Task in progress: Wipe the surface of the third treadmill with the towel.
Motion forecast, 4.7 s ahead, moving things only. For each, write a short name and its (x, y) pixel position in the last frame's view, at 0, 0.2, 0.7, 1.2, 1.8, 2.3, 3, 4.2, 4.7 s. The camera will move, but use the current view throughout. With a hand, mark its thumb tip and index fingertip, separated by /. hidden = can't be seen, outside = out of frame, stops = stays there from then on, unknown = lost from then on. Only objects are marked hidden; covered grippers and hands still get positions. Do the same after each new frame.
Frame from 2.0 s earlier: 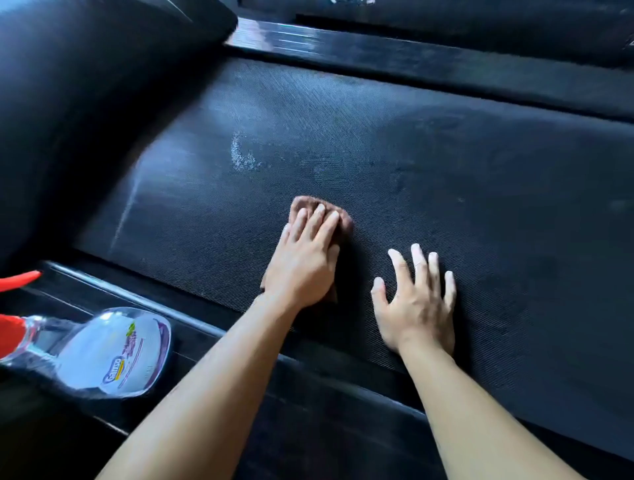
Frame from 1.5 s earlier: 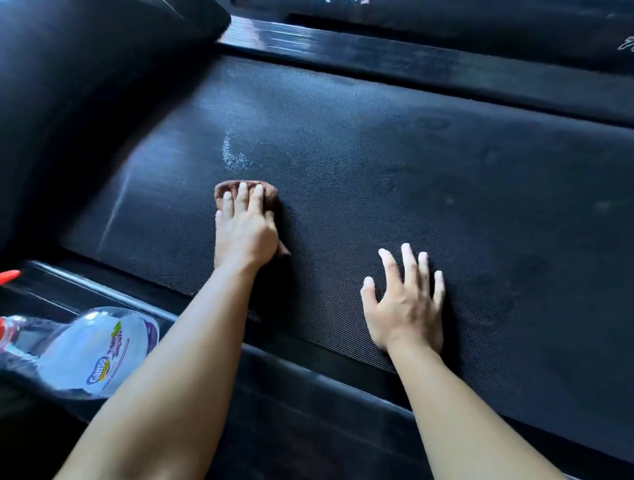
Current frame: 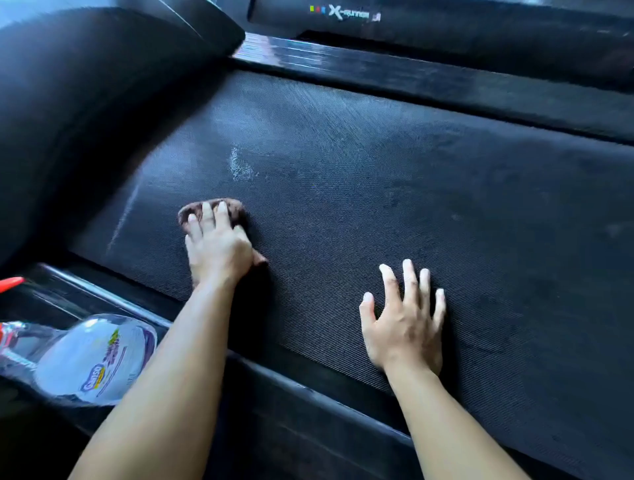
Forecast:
brown towel: (215, 220) (275, 203) (177, 224) (187, 212) (126, 172) (216, 202) (237, 183) (177, 158) (210, 110)
left hand: (237, 228)/(217, 206) (294, 217)/(281, 192) (201, 227)/(187, 218) (217, 223)/(200, 202) (180, 177)/(137, 164) (236, 222)/(229, 197) (253, 203)/(237, 171) (219, 173)/(176, 147) (236, 131)/(217, 105)
right hand: (371, 296)/(388, 268) (371, 296)/(388, 268) (365, 291)/(386, 270) (298, 237)/(302, 208) (293, 238)/(297, 212) (293, 237)/(300, 212) (293, 237)/(301, 212) (295, 233)/(302, 208) (337, 175)/(351, 153)

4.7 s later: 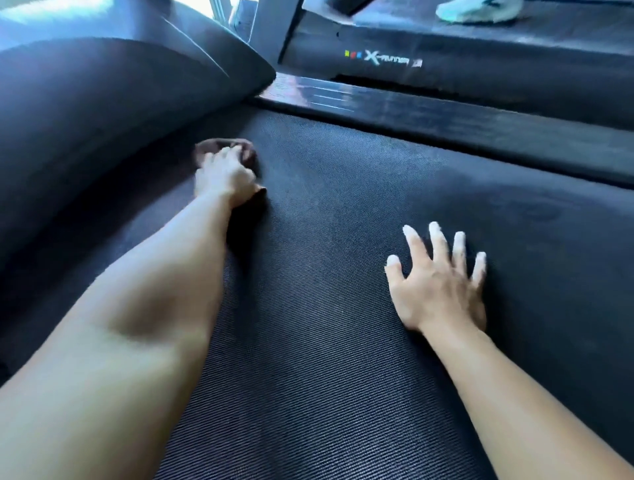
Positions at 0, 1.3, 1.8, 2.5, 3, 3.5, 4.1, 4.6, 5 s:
brown towel: (227, 156) hidden (313, 163) (351, 196) (448, 252) (364, 227) (352, 253) (443, 286) (365, 225)
right hand: (394, 255)/(411, 223) (394, 250)/(415, 219) (395, 250)/(417, 218) (406, 258)/(423, 231) (532, 364)/(552, 319) (537, 372)/(550, 322) (537, 370)/(548, 317) stops

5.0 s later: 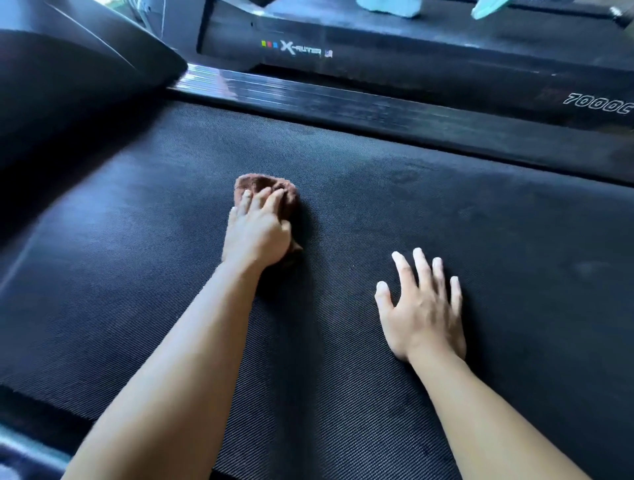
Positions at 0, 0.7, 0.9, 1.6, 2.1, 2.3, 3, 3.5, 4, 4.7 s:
brown towel: (266, 198) (249, 235) (298, 227) (329, 271) (308, 352) (313, 295) (310, 322) (404, 389) (414, 309) (384, 288)
left hand: (283, 221)/(279, 190) (266, 262)/(261, 226) (311, 258)/(310, 220) (345, 313)/(342, 268) (323, 414)/(320, 350) (333, 335)/(324, 287) (330, 369)/(319, 311) (414, 466)/(420, 394) (429, 360)/(433, 307) (403, 328)/(398, 283)
right hand: (383, 283)/(399, 251) (384, 283)/(400, 251) (383, 283)/(399, 252) (491, 431)/(496, 383) (498, 458)/(509, 401) (497, 456)/(509, 400) (498, 455)/(510, 399) (499, 458)/(511, 399) (502, 459)/(512, 399) (504, 456)/(511, 398)

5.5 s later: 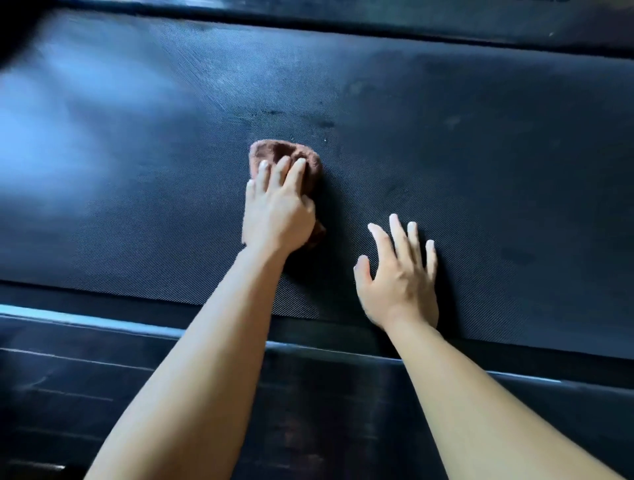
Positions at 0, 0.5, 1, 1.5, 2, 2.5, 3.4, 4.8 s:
brown towel: (284, 168) (269, 202) (383, 180) (312, 172) (356, 232) (344, 159) (358, 172) (422, 248)
left hand: (304, 199)/(298, 161) (283, 239)/(279, 198) (393, 222)/(397, 182) (330, 201)/(321, 166) (361, 278)/(365, 235) (361, 189)/(355, 152) (374, 203)/(368, 164) (432, 292)/(430, 247)
right hand: (366, 258)/(375, 227) (430, 259)/(438, 230) (432, 256)/(442, 223) (431, 255)/(441, 222) (431, 256)/(442, 222) (432, 255)/(442, 222) (429, 256)/(442, 222) (534, 276)/(541, 244)

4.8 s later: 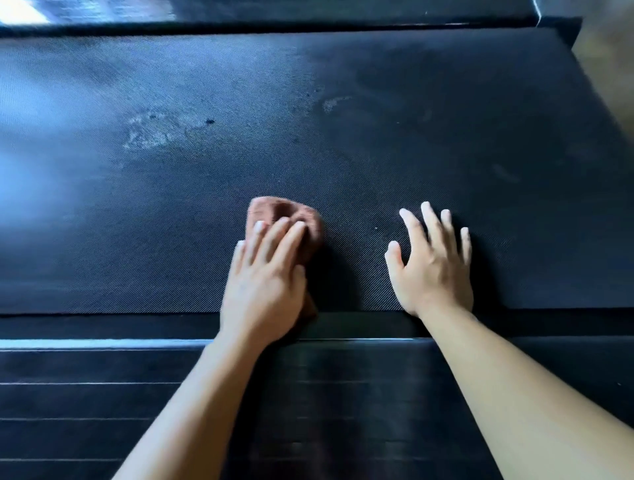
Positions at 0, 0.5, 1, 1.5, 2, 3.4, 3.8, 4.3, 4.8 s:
brown towel: (283, 230) (310, 151) (246, 203) (349, 170) (262, 182) (442, 202) (337, 204) (439, 195) (334, 168)
left hand: (296, 271)/(296, 228) (327, 184)/(323, 145) (262, 240)/(256, 198) (361, 209)/(365, 165) (280, 211)/(272, 172) (450, 241)/(457, 198) (349, 241)/(346, 200) (446, 237)/(451, 195) (349, 194)/(340, 159)
right hand: (396, 244)/(408, 213) (395, 245)/(406, 213) (395, 242)/(407, 213) (399, 242)/(406, 213) (399, 239)/(406, 212) (483, 244)/(494, 216) stops

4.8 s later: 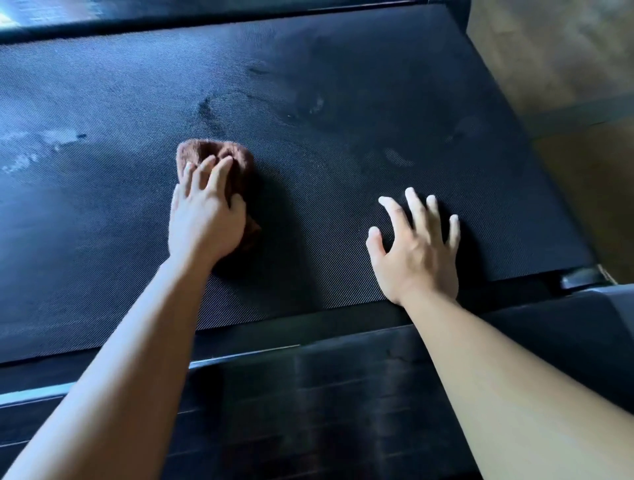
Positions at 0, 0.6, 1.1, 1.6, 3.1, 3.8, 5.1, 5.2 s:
brown towel: (216, 171) (297, 206) (268, 145) (278, 209) (414, 222) (415, 143) (361, 199) (346, 176)
left hand: (235, 198)/(225, 161) (310, 248)/(309, 205) (290, 175)/(281, 137) (289, 252)/(288, 207) (417, 269)/(428, 221) (423, 180)/(421, 143) (364, 242)/(366, 201) (353, 212)/(352, 172)
right hand: (376, 231)/(386, 200) (377, 232)/(385, 201) (377, 232)/(385, 201) (377, 231)/(387, 201) (494, 299)/(499, 254) stops

